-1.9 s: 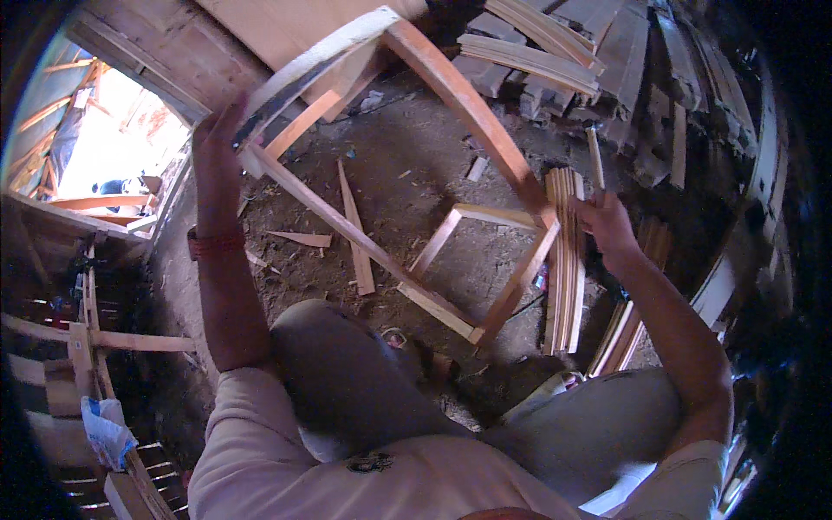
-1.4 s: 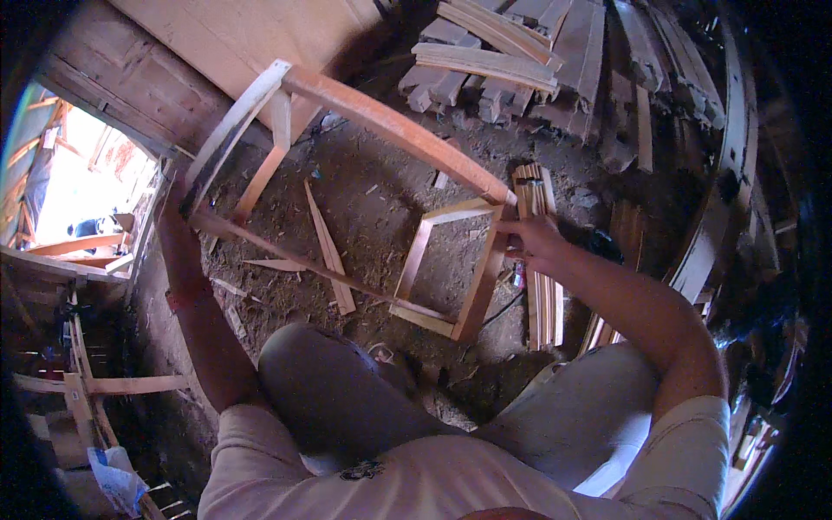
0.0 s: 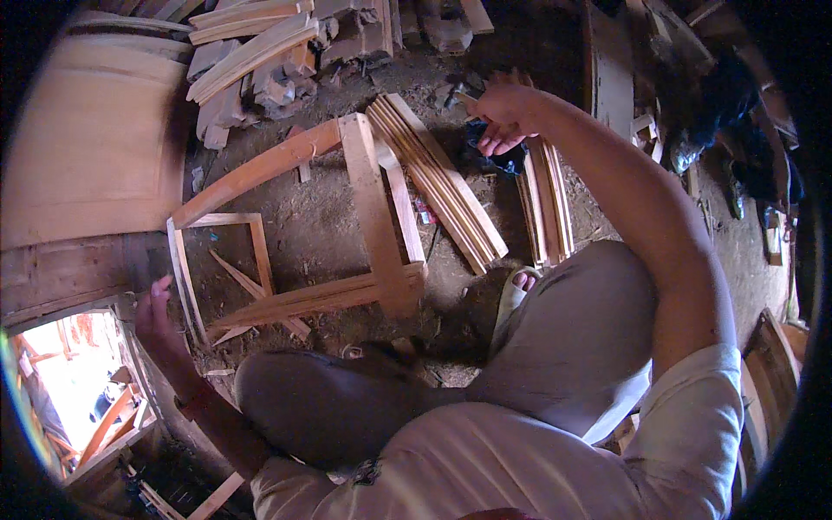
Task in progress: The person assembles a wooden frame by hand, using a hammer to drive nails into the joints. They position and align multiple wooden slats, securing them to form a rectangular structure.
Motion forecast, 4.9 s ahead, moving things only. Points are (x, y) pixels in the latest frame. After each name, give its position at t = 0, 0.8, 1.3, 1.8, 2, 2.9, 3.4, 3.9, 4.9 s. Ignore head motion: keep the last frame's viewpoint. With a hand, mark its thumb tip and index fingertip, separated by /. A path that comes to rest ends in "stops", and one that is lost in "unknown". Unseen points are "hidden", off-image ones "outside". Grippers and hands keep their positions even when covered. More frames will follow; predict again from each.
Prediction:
wooden frame: (306, 234) (306, 234) (306, 234) (306, 234) (306, 234) (306, 234) (306, 234) (299, 250) (297, 252)
hammer with wooden handle: (468, 101) (515, 60) (517, 42) (525, 43) (521, 42) (560, 31) outside (327, 120) (339, 112)
pale curved wooden slat: (451, 172) (451, 172) (451, 172) (449, 168) (445, 174) (530, 92) (204, 188) (258, 234) (259, 216)
left hand: (164, 292)/(176, 286) (541, 235)/(524, 238) (506, 232)/(503, 222) (494, 230)/(493, 225) (492, 232)/(491, 228) (610, 147)/(593, 117) (87, 273)/(86, 254) (174, 277)/(166, 280) (178, 254)/(165, 259)
right hand: (463, 110)/(475, 129) (526, 77)/(535, 98) (523, 60)/(529, 77) (526, 58)/(530, 74) (520, 57)/(525, 73) (540, 43)/(542, 52) (534, 16)/(543, 24) (376, 222)/(359, 152) (378, 205)/(364, 152)

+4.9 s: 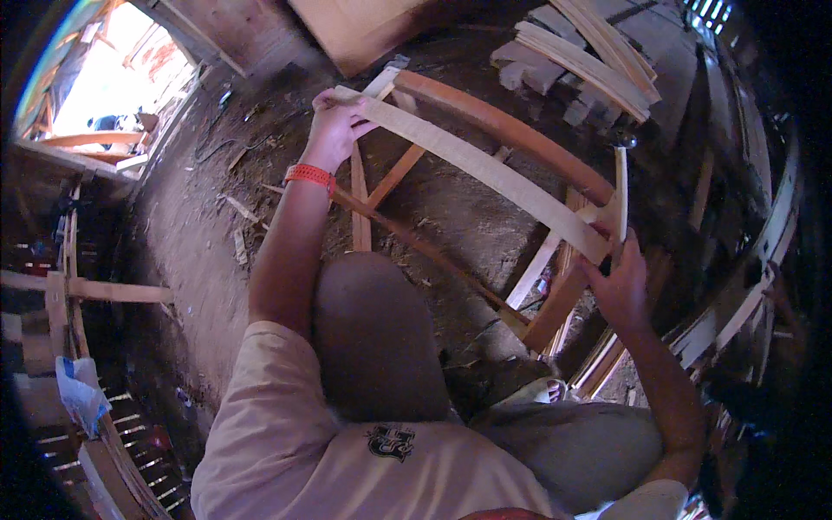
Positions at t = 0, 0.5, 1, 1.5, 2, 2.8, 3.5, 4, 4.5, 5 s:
hammer with wooden handle: (621, 188) (629, 183) (630, 177) (638, 184) (641, 191) (638, 189) (644, 190) (578, 267) (557, 282) (545, 290)
pale curved wooden slat: (474, 161) (495, 164) (488, 157) (491, 152) (491, 158) (478, 151) (483, 155) (428, 243) (422, 244) (432, 261)
left hand: (362, 99)/(340, 88) (382, 93)/(356, 82) (381, 89)/(366, 85) (378, 87)/(367, 85) (385, 93)/(369, 88) (367, 93)/(360, 85) (359, 90)/(361, 82) (288, 194)/(295, 163) (302, 187)/(301, 164) (293, 174)/(295, 166)
right hand: (578, 262)/(605, 224) (589, 240)/(620, 218) (597, 229)/(622, 217) (603, 232)/(624, 215) (605, 239)/(623, 222) (603, 238)/(621, 219) (605, 251)/(629, 219) (561, 336)/(580, 286) (549, 351)/(564, 304) (550, 353)/(564, 309)

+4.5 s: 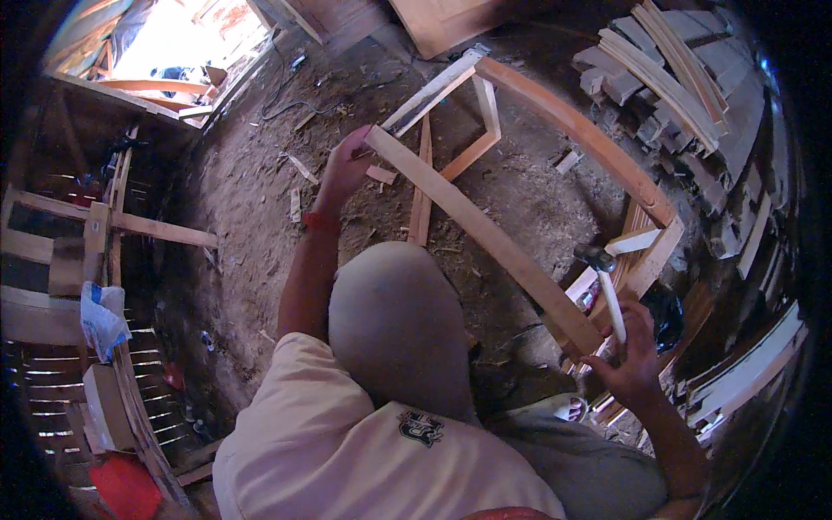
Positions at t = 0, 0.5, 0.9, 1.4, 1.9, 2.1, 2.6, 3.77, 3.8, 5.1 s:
wooden frame: (520, 201) (520, 201) (520, 201) (520, 201) (520, 201) (520, 201) (520, 201) (555, 191) (555, 191) (558, 179)
hammer with wooden handle: (608, 296) (595, 302) (577, 300) (576, 300) (576, 300) (580, 301) (595, 293) (664, 240) (665, 237) (686, 239)
pale curved wooden slat: (484, 231) (496, 252) (492, 257) (492, 258) (492, 260) (490, 256) (484, 249) (525, 180) (525, 178) (530, 147)
left hand: (373, 154)/(375, 130) (365, 139)/(368, 132) (362, 134)/(363, 128) (363, 136)/(363, 130) (363, 137)/(365, 129) (360, 140)/(361, 133) (368, 140)/(369, 136) (420, 100)/(432, 107) (423, 98)/(434, 104) (435, 96)/(436, 90)
right hand: (585, 365)/(611, 320) (586, 368)/(610, 324) (581, 374)/(602, 334) (578, 374)/(600, 336) (576, 373)/(600, 335) (573, 375)/(599, 336) (577, 361)/(607, 320) (628, 334)/(651, 284) (631, 333)/(653, 283) (637, 339)/(674, 296)

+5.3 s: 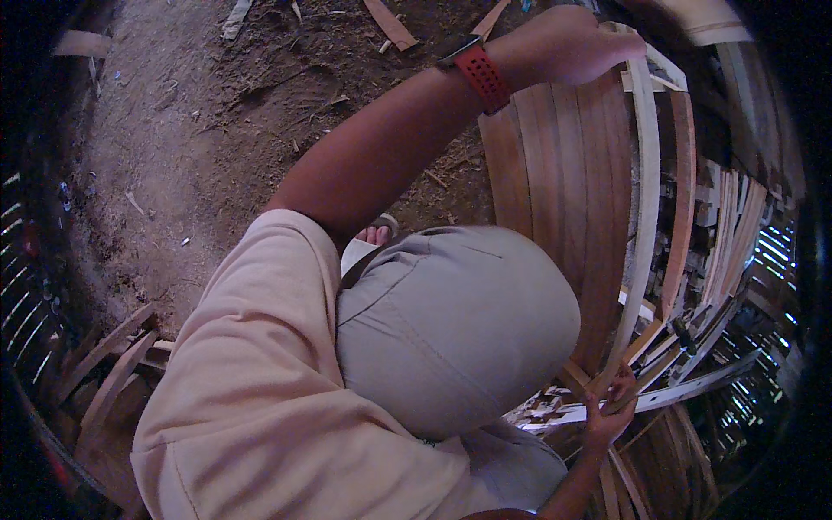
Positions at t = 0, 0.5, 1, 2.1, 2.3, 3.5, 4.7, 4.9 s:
wooden frame: (605, 208) (602, 208) (598, 212) (577, 211) (559, 210) (560, 232) stops
hammer with wooden handle: (657, 357) (651, 357) (647, 363) (588, 359) (577, 341) (592, 350) (599, 348) (600, 349)
pale curved wooden slat: (646, 208) (642, 208) (633, 213) (535, 213) (517, 207) (540, 277) (537, 269) (535, 269)
left hand: (624, 55)/(618, 48) (623, 53)/(617, 49) (621, 45)/(610, 56) (525, 25)/(534, 39) (505, 20)/(510, 32) outside/(484, 5) outside outside
right hand: (588, 392)/(617, 378) (584, 394)/(613, 377) (581, 393)/(608, 380) (540, 396)/(587, 372) (536, 394)/(581, 370) (588, 401)/(606, 385) (594, 396)/(612, 379) (594, 396)/(611, 380)

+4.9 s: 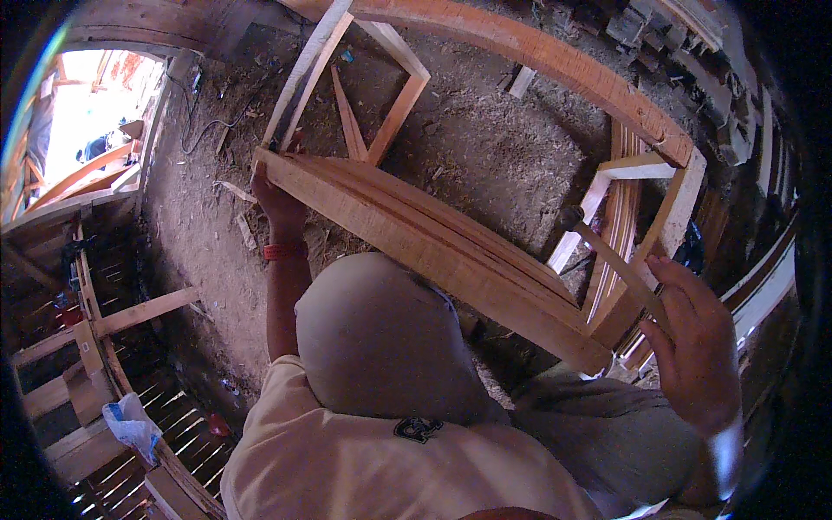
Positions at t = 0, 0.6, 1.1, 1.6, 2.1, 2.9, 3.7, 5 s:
wooden frame: (481, 182) (486, 170) (485, 155) stops
hammer with wooden handle: (614, 264) (614, 263) (626, 274) (647, 246) (685, 194) (649, 211) (638, 229) (731, 176)
pale curved wooden slat: (433, 260) (444, 240) (458, 208) (455, 198) (454, 217) stops
long tapered wood offcut: (348, 123) (348, 123) (348, 123) (348, 123) (348, 123) (347, 200) (266, 222) (519, 30)
left hand: (258, 162)/(282, 138) (267, 161)/(283, 146) (276, 153)/(286, 134) (265, 151)/(266, 137) (364, 221)/(360, 219) (379, 224)/(371, 224) (278, 250)/(282, 249) unknown
right hand: (654, 327)/(664, 291) (659, 325)/(661, 271) (663, 316)/(670, 260) (680, 306)/(684, 256) (704, 271)/(699, 240) (683, 284)/(678, 260) (676, 297)/(669, 275) (694, 216)/(699, 208)

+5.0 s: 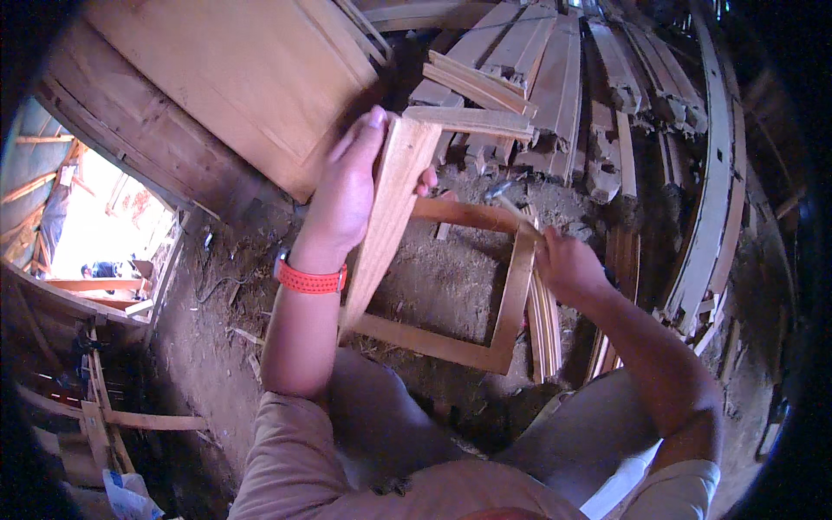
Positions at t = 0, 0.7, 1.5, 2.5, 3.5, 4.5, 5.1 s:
hammer with wooden handle: (515, 212) (495, 203) stops
long tapered wood offcut: (390, 208) (414, 232) (476, 221) (481, 222) (485, 226) (472, 232) (468, 237)
left hand: (367, 114)/(411, 134) (454, 204)/(435, 166) (479, 244)/(477, 237) (473, 245)/(469, 233) (478, 250)/(472, 244) (469, 251)/(473, 253) (468, 257)/(465, 263)
right hand: (539, 250)/(548, 244) (509, 246)/(514, 243) (504, 250)/(511, 247) (508, 255)/(517, 254) (505, 264)/(512, 264) (510, 259)/(516, 260) (496, 280)/(508, 278)

